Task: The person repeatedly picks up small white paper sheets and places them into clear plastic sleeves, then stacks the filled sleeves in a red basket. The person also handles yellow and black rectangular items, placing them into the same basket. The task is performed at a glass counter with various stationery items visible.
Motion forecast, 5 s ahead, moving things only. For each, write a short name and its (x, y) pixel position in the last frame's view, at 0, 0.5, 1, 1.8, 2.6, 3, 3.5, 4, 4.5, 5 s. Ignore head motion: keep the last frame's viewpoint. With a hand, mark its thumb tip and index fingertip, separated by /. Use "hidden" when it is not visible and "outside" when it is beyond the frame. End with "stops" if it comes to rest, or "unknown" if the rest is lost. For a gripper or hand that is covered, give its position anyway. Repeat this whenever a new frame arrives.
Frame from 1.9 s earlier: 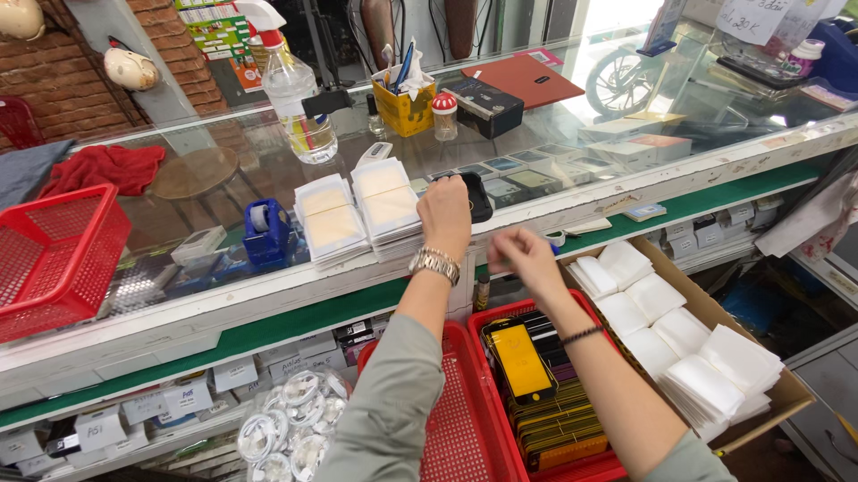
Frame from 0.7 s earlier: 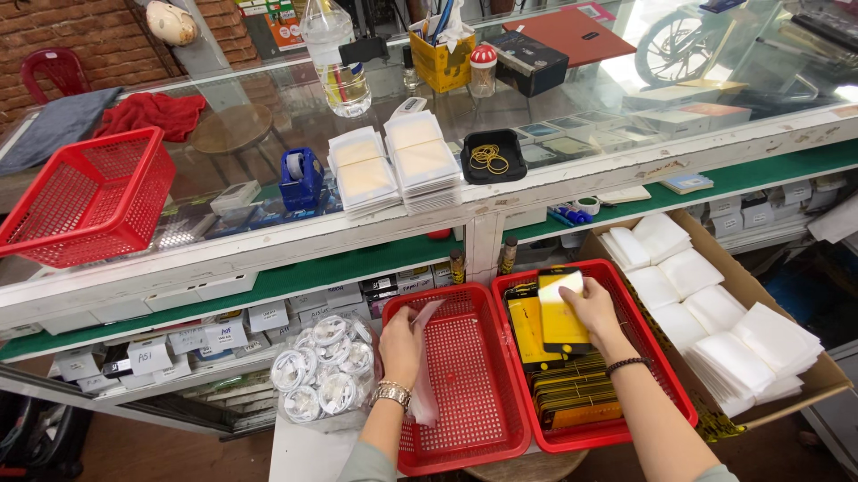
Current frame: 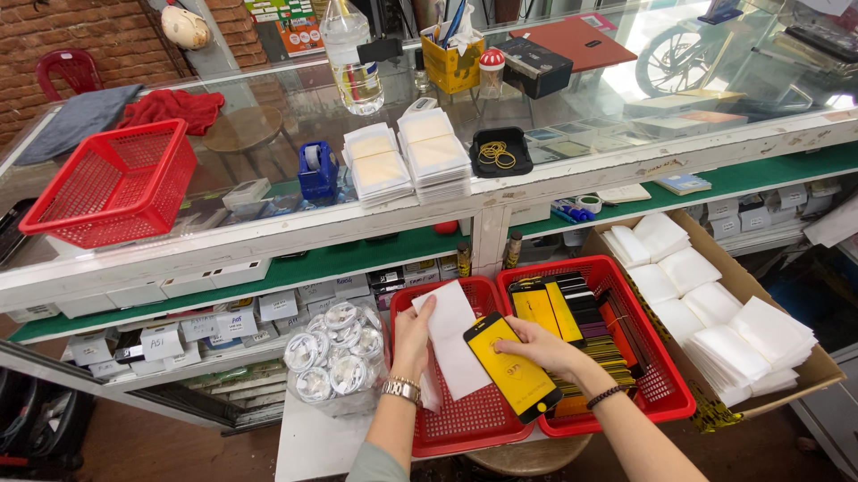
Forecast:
yellow and black screen protector: (511, 366) (502, 267) (473, 305) (467, 362) (467, 362) (467, 362) (467, 362) (467, 362) (467, 362) hidden
translucent white sleeve: (456, 340) (458, 348) (453, 369) (467, 364) (467, 364) (467, 364) (467, 364) (467, 364) (467, 364) hidden
yellow and black screen protector: (535, 311) (535, 311) (535, 311) (541, 315) (497, 297) (520, 244) (499, 306) (517, 251) (523, 246) (507, 271)
translucent white sleeve: hidden hidden hidden hidden (451, 312) (454, 321) (435, 299) (479, 323) (470, 320) (474, 338)
left hand: (434, 288)/(444, 289) (471, 321)/(474, 316) (473, 323)/(481, 324) (430, 311)/(418, 293) (442, 293)/(452, 294) (464, 303)/(468, 304) (412, 287)/(418, 274) (488, 300)/(494, 298) (483, 306)/(485, 303) (478, 312)/(485, 311)
right hand: (497, 341)/(489, 330) (525, 258)/(528, 242) (486, 270)/(488, 243) (532, 317)/(566, 284) (505, 300)/(503, 285) (521, 260)/(529, 230) (508, 306)/(505, 292) (524, 264)/(524, 243) (532, 259)/(533, 238) (510, 286)/(509, 260)

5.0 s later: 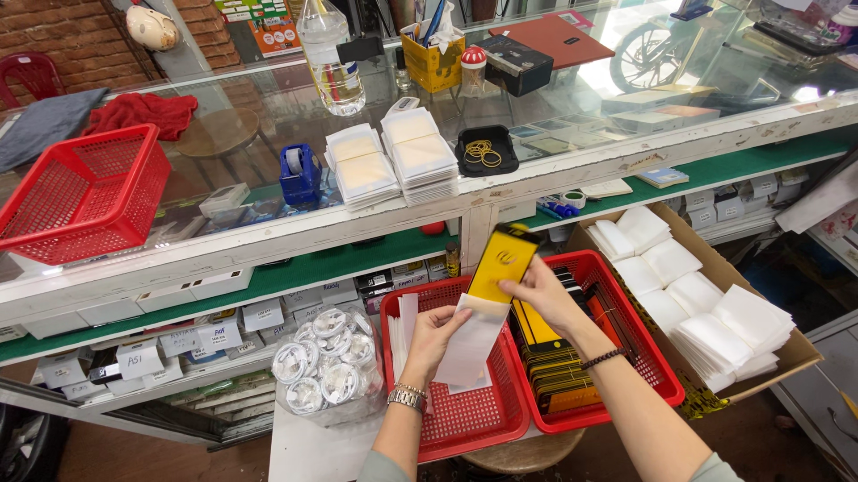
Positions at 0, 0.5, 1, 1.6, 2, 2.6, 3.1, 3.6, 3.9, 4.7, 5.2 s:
yellow and black screen protector: (500, 272) (453, 344) (464, 359) (464, 359) (464, 359) (464, 359) (464, 359) hidden hidden hidden hidden
translucent white sleeve: (471, 341) (453, 344) (465, 360) (465, 360) (465, 360) (465, 360) (465, 360) hidden hidden hidden hidden
yellow and black screen protector: hidden (543, 311) (543, 311) (559, 303) (537, 251) (498, 299) (509, 241) (511, 248) (499, 267) (463, 343) (440, 362)
translucent white sleeve: hidden hidden (412, 313) (452, 310) (461, 301) (466, 331) (493, 338) (481, 340) (463, 349) (459, 343) (440, 363)
left hand: (470, 312)/(476, 311) (439, 294)/(445, 295) (415, 313)/(397, 297) (436, 285)/(440, 285) (437, 287)/(440, 281) (468, 301)/(460, 281) (484, 319)/(481, 320) (472, 317)/(474, 315) (459, 309)/(466, 310) (432, 302)/(410, 287) (420, 311)/(415, 306)
right hand: (501, 285)/(498, 259) (466, 320)/(460, 286) (488, 313)/(497, 279) (552, 281)/(567, 271) (540, 245)/(542, 235) (496, 291)/(494, 278) (521, 239)/(523, 214) (526, 246)/(529, 223) (511, 261)/(513, 237) (475, 323)/(485, 282) (529, 308)/(566, 278)

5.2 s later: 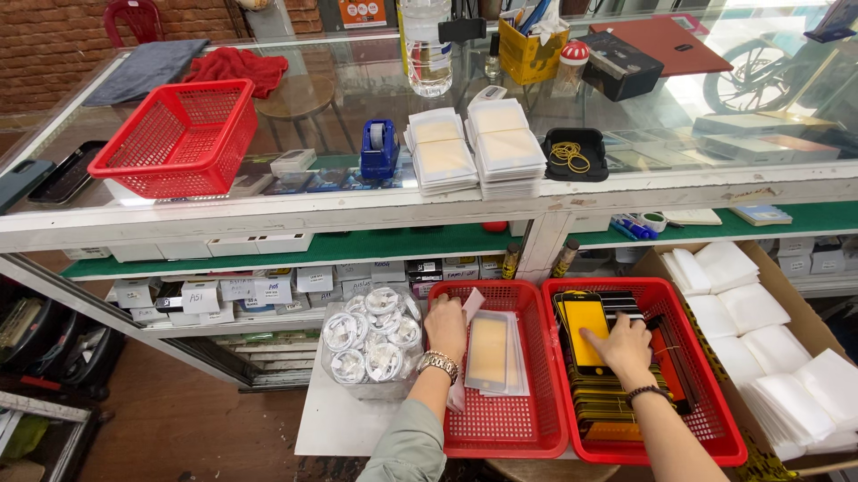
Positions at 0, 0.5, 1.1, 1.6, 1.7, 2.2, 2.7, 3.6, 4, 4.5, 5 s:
yellow and black screen protector: (587, 332) (624, 334) (545, 323) (562, 312) (556, 313) (581, 266) (541, 298) (502, 359) stops
translucent white sleeve: (471, 308) (514, 324) (502, 324) (519, 323) (521, 341) (523, 337) (521, 343) (503, 361) stops
yellow and black screen protector: hidden hidden hidden hidden hidden (582, 338) (582, 338) (579, 332) (613, 293) (556, 326) (555, 308)
translucent white sleeve: hidden hidden hidden hidden hidden hidden hidden (477, 318) (503, 334) (493, 297) (525, 335)
left hand: (462, 305)/(459, 299) (503, 293)/(503, 297) (498, 283)/(496, 280) (512, 302)/(489, 263) (531, 312)/(522, 297) (527, 312)/(529, 311) (519, 301)/(526, 304) (478, 286)/(468, 278) (513, 308)/(513, 310) (452, 274)/(460, 268) (521, 311)/(518, 281)
right hand: (575, 325)/(621, 302) (620, 317)/(632, 314) (544, 311)/(541, 297) (561, 309)/(560, 290) (555, 310)/(552, 285) (589, 269)/(589, 250) (558, 272)/(555, 252) (559, 327)/(603, 297) (606, 278)/(612, 260) (552, 306)/(544, 296) (543, 301)/(535, 277)

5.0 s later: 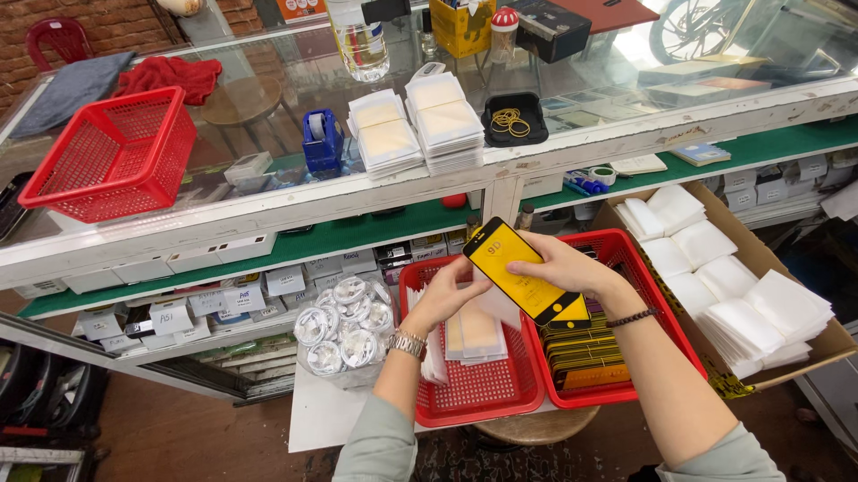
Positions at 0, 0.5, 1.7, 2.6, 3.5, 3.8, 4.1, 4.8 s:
yellow and black screen protector: (519, 270) (530, 218) (488, 318) (475, 329) (475, 329) hidden hidden hidden
translucent white sleeve: (493, 300) (488, 300) (488, 317) (475, 330) (475, 330) hidden hidden hidden
yellow and black screen protector: hidden (558, 292) (558, 292) (574, 276) (521, 227) (509, 244) (483, 269) (478, 328)
translucent white sleeve: hidden hidden hidden (468, 291) (492, 303) (483, 315) (474, 322) (480, 327)
left hand: (491, 280)/(486, 251) (492, 287)/(488, 287) (455, 297)/(451, 297) (459, 301)/(459, 287) (494, 303)/(484, 284) (483, 292)/(477, 282) (477, 290)/(477, 280) (446, 367)/(450, 349)
right hand: (510, 267)/(501, 245) (534, 218)/(538, 197) (487, 289)/(491, 256) (561, 265)/(565, 257) (519, 231)/(520, 214) (510, 248)/(509, 230) (498, 239)/(496, 219) (487, 302)/(502, 263)

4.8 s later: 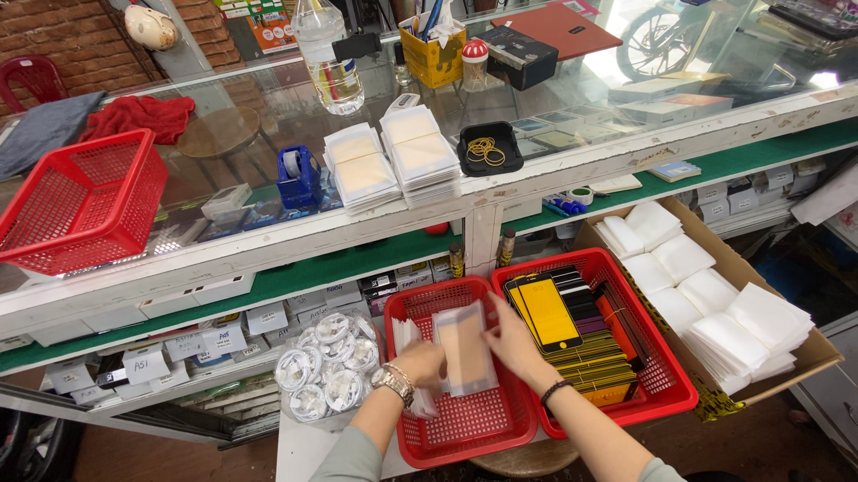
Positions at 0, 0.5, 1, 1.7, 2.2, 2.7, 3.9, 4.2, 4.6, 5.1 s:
yellow and black screen protector: (548, 312) (549, 314) (557, 279) (508, 249) (477, 288) (451, 341) (469, 381) (469, 381) (469, 381) hidden
translucent white sleeve: hidden (424, 365) (456, 335) (471, 337) (460, 353) (450, 342) (469, 384) (469, 384) (469, 384) hidden
yellow and black screen protector: hidden hidden (533, 291) (546, 332) (546, 332) (546, 332) (521, 286) (477, 323) (489, 296) (536, 254)
translucent white sleeve: hidden hidden hidden hidden hidden hidden (452, 337) (451, 356) (454, 305) (472, 324)
translucent white sleeve: hidden hidden hidden hidden hidden hidden hidden (419, 385) (478, 401) (478, 401)
left hand: (438, 398)/(442, 378) (440, 393)/(440, 379) (458, 317)/(456, 313) (476, 321)/(469, 319) (460, 309)/(465, 307) (440, 283)/(445, 283) (448, 298)/(438, 290) (436, 300)/(420, 304) (433, 269)/(456, 273) (467, 291)/(470, 294)
right hand: (476, 328)/(488, 287) (531, 313)/(566, 287) (559, 263)/(568, 253) (523, 246)/(525, 231) (495, 281)/(496, 251) (463, 323)/(466, 277) (512, 283)/(509, 266) (463, 309)/(463, 294) (485, 287)/(480, 271) (534, 253)/(533, 232)

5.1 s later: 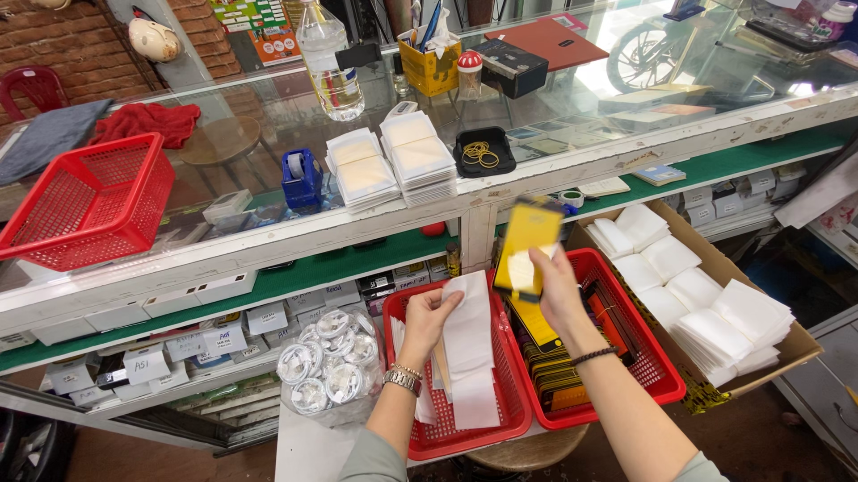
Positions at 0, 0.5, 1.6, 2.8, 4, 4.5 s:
yellow and black screen protector: (528, 249) (497, 289) (505, 252) (451, 346) (442, 365) (442, 365)
translucent white sleeve: (468, 323) (436, 280) (466, 334) (451, 347) (442, 366) (442, 366)
yellow and black screen protector: (534, 321) (534, 321) (534, 321) (534, 321) (530, 261) (518, 231)
translucent white sleeve: (475, 400) (475, 400) (475, 400) (475, 400) (494, 282) (475, 303)
left hand: (464, 290)/(466, 293) (413, 275)/(414, 265) (467, 302)/(474, 304) (445, 288)/(448, 291) (483, 311)/(477, 290) (457, 297)/(453, 300)
right hand: (527, 253)/(526, 234) (504, 283)/(501, 269) (511, 256)/(510, 235) (475, 292)/(471, 276) (528, 284)/(520, 273) (520, 259)/(512, 244)

